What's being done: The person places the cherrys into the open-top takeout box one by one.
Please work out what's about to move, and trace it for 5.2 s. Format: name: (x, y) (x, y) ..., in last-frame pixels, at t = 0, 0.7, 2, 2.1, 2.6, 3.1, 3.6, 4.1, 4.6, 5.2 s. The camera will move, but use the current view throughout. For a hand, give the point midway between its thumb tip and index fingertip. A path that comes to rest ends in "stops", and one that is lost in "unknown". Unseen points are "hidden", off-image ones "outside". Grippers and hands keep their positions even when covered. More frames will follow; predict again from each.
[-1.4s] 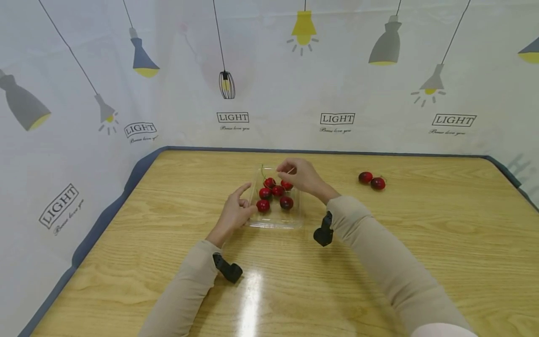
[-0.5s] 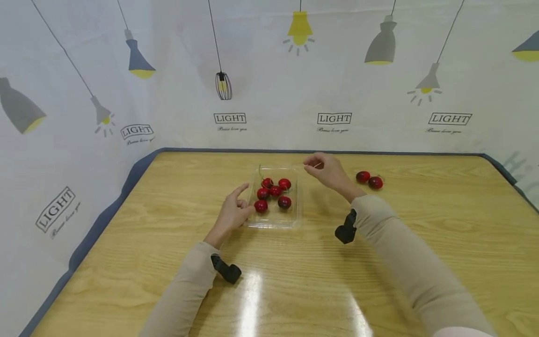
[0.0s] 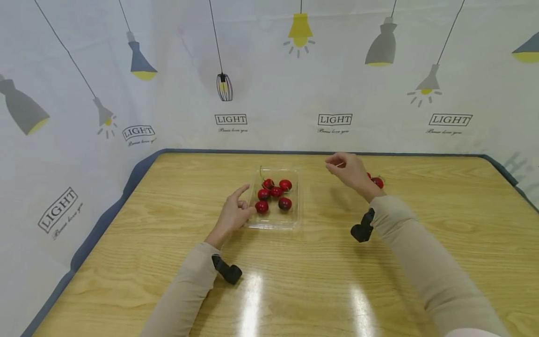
right hand: (324, 165) (342, 168) (370, 163) (371, 163) (377, 168) (378, 173) (379, 177) stops

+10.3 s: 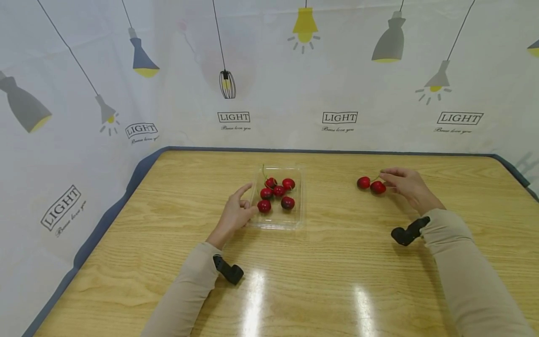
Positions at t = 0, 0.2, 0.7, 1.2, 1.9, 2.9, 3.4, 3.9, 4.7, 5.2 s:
pair of red cherries with joined stems: (371, 184) (370, 184) (373, 182) (369, 181) (361, 181) (348, 182) (341, 181) (332, 179) (312, 183) (298, 189)
right hand: (375, 173) (374, 172) (373, 170) (371, 168) (363, 167) (349, 166) (343, 164) (334, 163) (313, 166) (300, 171)

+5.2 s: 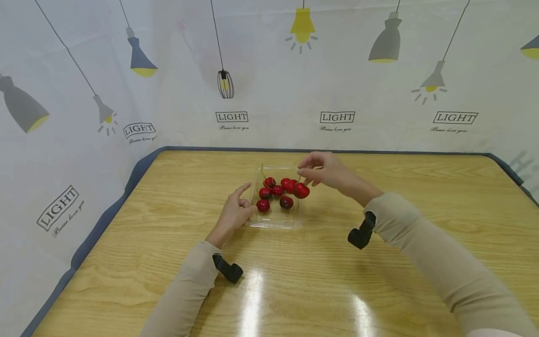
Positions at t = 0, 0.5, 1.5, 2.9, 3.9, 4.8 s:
pair of red cherries with joined stems: (296, 188) (290, 186) (275, 188) (270, 189) stops
right hand: (298, 170) (290, 170) (277, 175) (273, 181) (272, 181) (282, 170)

